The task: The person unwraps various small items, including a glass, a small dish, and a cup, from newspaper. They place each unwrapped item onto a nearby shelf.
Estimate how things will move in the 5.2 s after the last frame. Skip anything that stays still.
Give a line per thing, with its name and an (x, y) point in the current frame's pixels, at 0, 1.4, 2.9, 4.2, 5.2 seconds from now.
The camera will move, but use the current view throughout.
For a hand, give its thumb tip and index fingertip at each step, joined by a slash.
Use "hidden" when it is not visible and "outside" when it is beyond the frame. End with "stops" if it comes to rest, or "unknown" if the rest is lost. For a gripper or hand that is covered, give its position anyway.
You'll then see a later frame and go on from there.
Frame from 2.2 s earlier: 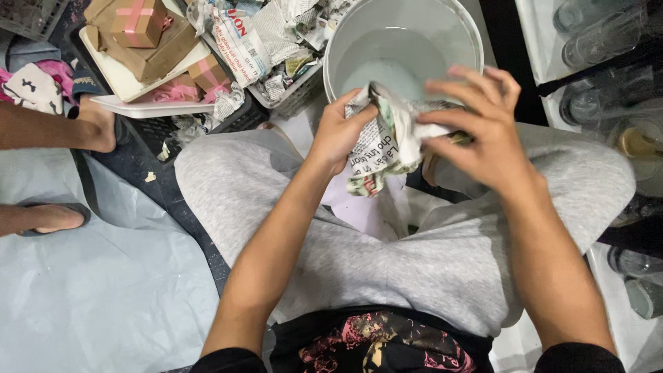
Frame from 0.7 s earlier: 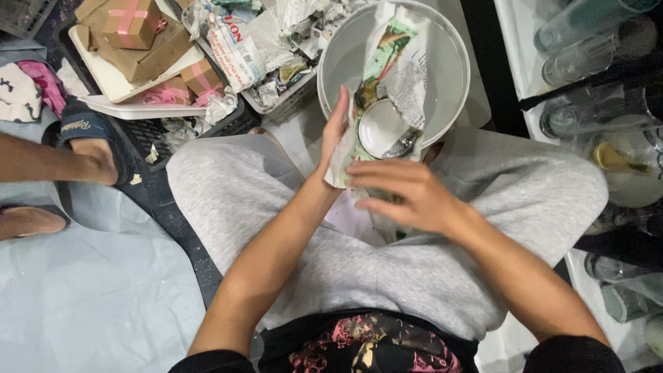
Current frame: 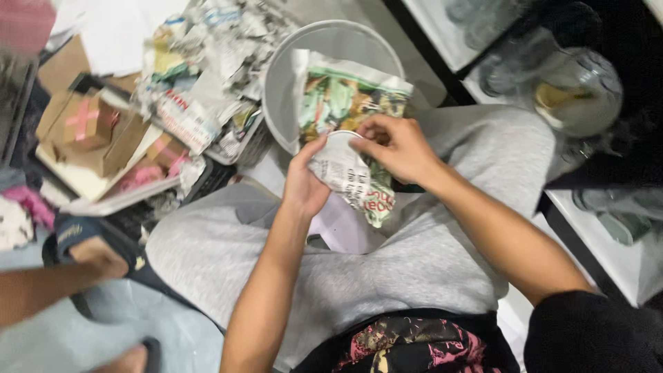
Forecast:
newspaper sheet with green print: (350, 124) (491, 240) (338, 160) (348, 176) (338, 102)
small round white dish: (345, 145) outside hidden hidden hidden
left hand: (320, 138)/(339, 133) (464, 229)/(474, 209) (273, 168)/(293, 147) (328, 179)/(346, 173) (314, 128)/(308, 88)
right hand: (354, 144)/(360, 135) outside (368, 115)/(363, 116) (347, 150)/(345, 142) (366, 94)/(380, 37)

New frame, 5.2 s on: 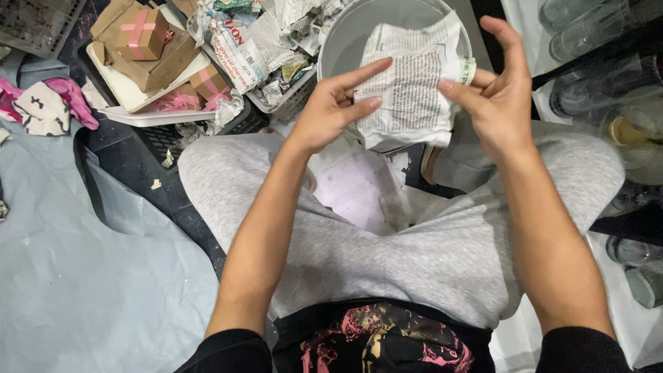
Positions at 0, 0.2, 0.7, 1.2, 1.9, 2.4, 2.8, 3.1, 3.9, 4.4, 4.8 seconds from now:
newspaper sheet with green print: (412, 85) (411, 101) (412, 102) (412, 94) (423, 64) (392, 107) (392, 68) (314, 21) hidden hidden hidden
left hand: (379, 104)/(387, 61) (378, 107)/(379, 79) (380, 96)/(380, 88) (382, 114)/(384, 92) (392, 115)/(375, 72) (380, 106)/(386, 93) (377, 80)/(382, 65) (283, 26)/(285, 25) outside (275, 8)/outside (321, 42)/(318, 39)
right hand: (445, 85)/(480, 28) (435, 103)/(444, 62) (441, 84)/(441, 71) (439, 87)/(441, 66) (429, 86)/(433, 70) (409, 127)/(407, 112) (396, 76)/(415, 57) (330, 26)/(331, 6) (250, 83)/(247, 76) (254, 89)/(258, 73) (332, 67)/(334, 63)

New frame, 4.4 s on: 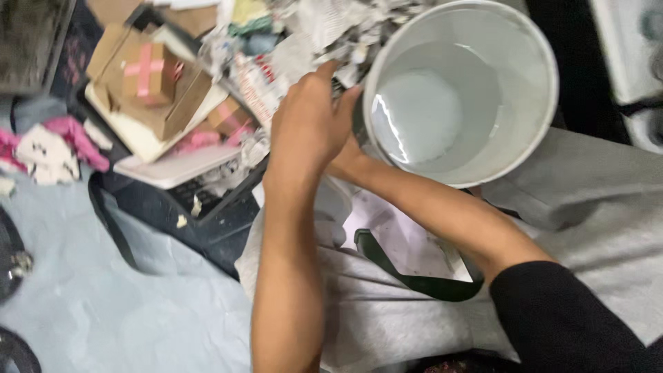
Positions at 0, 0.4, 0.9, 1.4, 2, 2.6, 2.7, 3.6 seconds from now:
tall clear drinking glass: outside outside outside outside outside outside outside (432, 153)
left hand: (355, 89)/(335, 62) (417, 123)/(408, 115) (461, 180)/(468, 166) outside outside outside outside (375, 113)/(374, 117)
right hand: (300, 149)/(301, 128) (434, 154)/(431, 143) outside outside outside outside outside (492, 212)/(530, 152)

